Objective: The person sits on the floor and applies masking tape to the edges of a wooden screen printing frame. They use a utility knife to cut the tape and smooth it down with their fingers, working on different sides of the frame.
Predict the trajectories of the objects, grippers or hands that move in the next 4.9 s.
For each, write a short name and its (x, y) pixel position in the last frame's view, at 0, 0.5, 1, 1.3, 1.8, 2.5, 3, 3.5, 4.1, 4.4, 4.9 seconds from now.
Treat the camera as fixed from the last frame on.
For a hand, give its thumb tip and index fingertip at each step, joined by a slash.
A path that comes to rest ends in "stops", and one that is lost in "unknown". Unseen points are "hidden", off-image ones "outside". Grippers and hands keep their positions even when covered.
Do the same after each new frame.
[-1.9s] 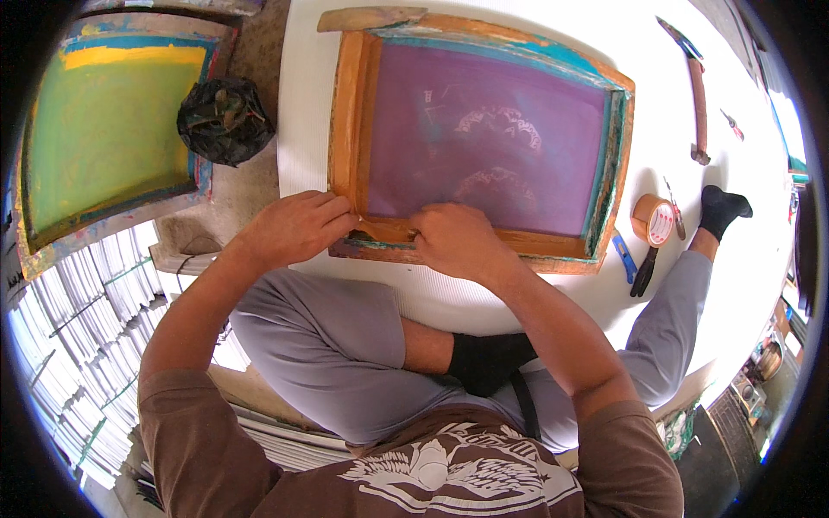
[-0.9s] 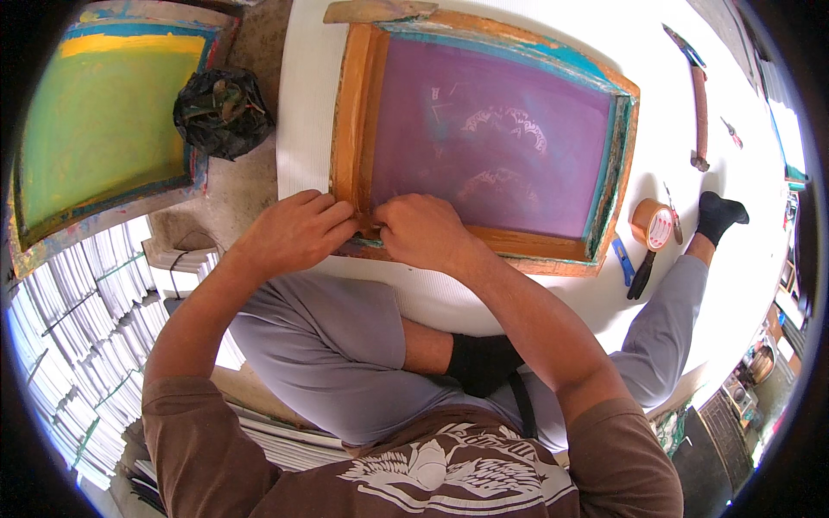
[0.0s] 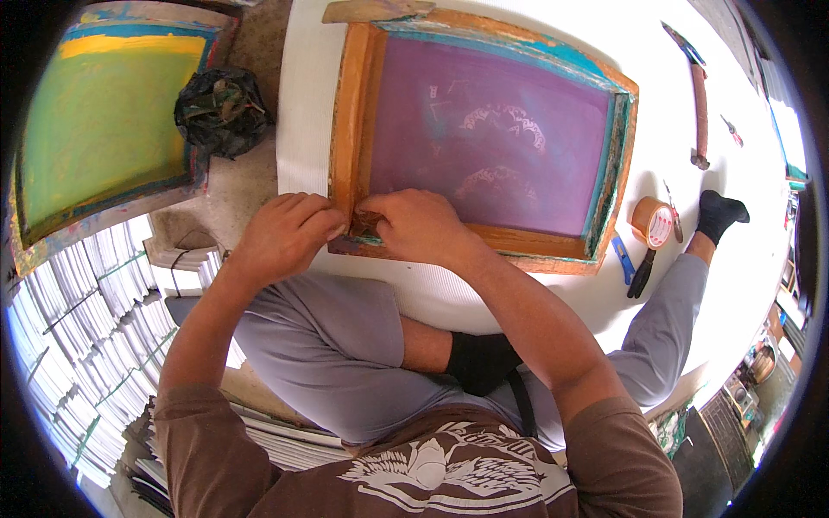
left hand: (331, 232)/(337, 217) (334, 239)/(337, 226) (331, 228)/(339, 215) (333, 227)/(340, 213) (333, 223)/(340, 211) (333, 223)/(339, 212) (336, 219)/(343, 208) (338, 216)/(344, 203) stops
right hand: (384, 222)/(368, 216) (379, 229)/(368, 222) (379, 227)/(367, 223) (377, 227)/(368, 227) (377, 231)/(370, 229) (378, 232)/(367, 222) (370, 237)/(368, 232) (371, 220)/(366, 221) (382, 217)/(369, 202) (383, 207)/(371, 205) (379, 205)/(367, 198)

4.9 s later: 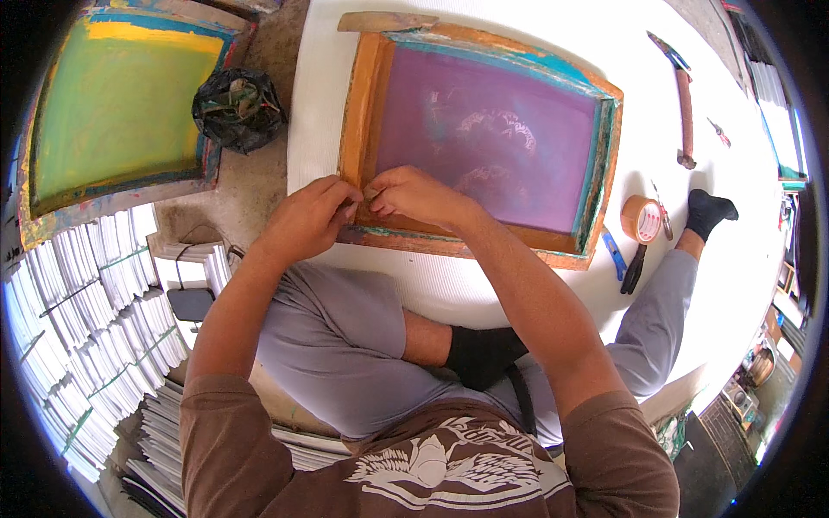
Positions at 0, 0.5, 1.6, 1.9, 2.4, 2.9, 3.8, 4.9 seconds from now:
left hand: (347, 210)/(352, 197) (349, 208)/(352, 197) (347, 207)/(350, 197) (346, 207)/(349, 196) (343, 210)/(347, 195) (498, 275)/(499, 228) (556, 275)/(546, 242) (526, 264)/(529, 239)
right hand: (383, 202)/(372, 197) (396, 200)/(383, 160) (458, 211)/(442, 193) (484, 215)/(465, 195) (521, 223)/(507, 204) (539, 228)/(522, 214) (595, 222)/(602, 205) (536, 232)/(539, 213)

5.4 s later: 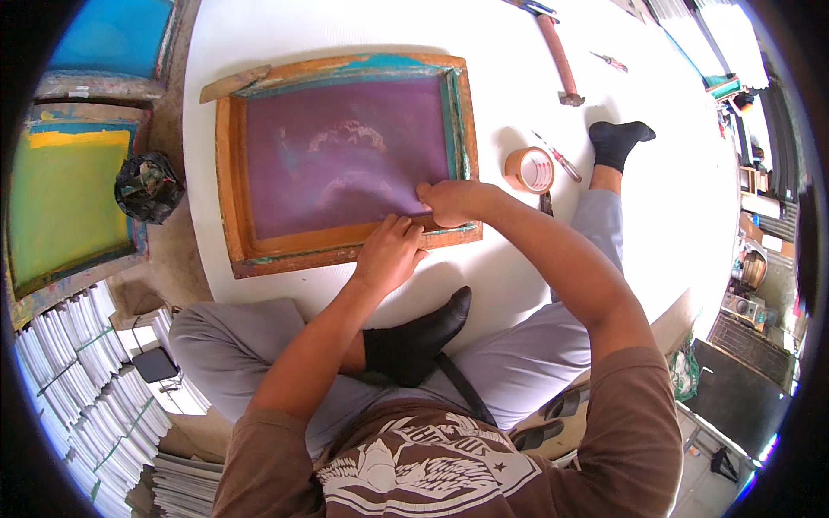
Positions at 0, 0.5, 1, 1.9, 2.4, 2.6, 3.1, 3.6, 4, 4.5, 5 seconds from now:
left hand: (424, 254)/(416, 229) (407, 258)/(399, 233) (356, 276)/(349, 242) (291, 293)/(282, 261) (286, 291)/(279, 263) (286, 290)/(278, 263) (285, 289)/(274, 261) (276, 289)/(263, 260) (266, 288)/(255, 261) (264, 284)/(255, 267) (266, 283)/(255, 268)
right hand: (435, 216)/(428, 202) (438, 249)/(426, 215) (451, 259)/(450, 218) (460, 250)/(468, 213) (445, 262)/(432, 227) (425, 272)/(414, 240) (408, 270)/(395, 241) (346, 278)/(335, 248) (316, 283)/(300, 246) (289, 281)/(262, 220) (302, 282)/(265, 229)

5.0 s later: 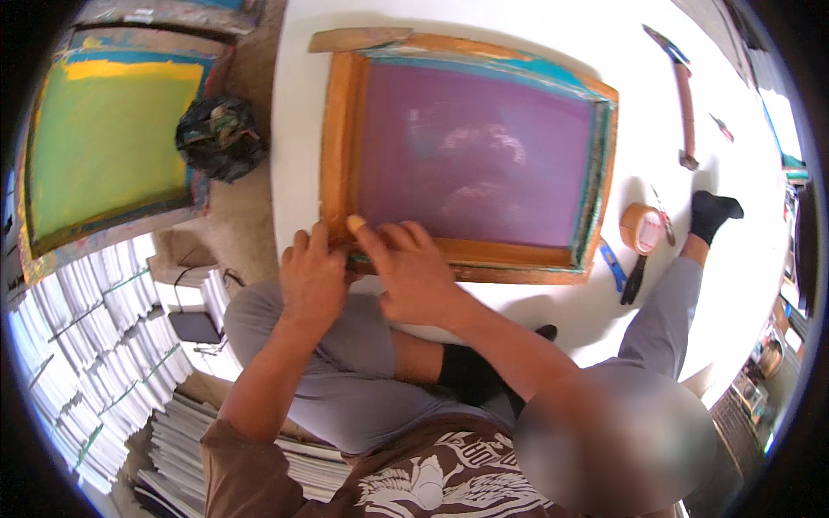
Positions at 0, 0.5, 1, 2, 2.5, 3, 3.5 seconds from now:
roll of brown tape: (641, 229) (641, 229) (641, 229) (628, 218) (630, 220) (643, 236) (581, 321)
left hand: (348, 273)/(339, 255) (350, 272)/(344, 247) (357, 265)/(343, 229) (593, 236)/(597, 191) (596, 234)/(597, 213) (611, 231)/(606, 222) (553, 296)/(541, 290)
right hand: (391, 283)/(363, 218) (499, 283)/(489, 220) (563, 272)/(576, 239) (614, 244)/(631, 219) (612, 242)/(630, 218) (628, 242)/(636, 234) (557, 329)/(584, 293)

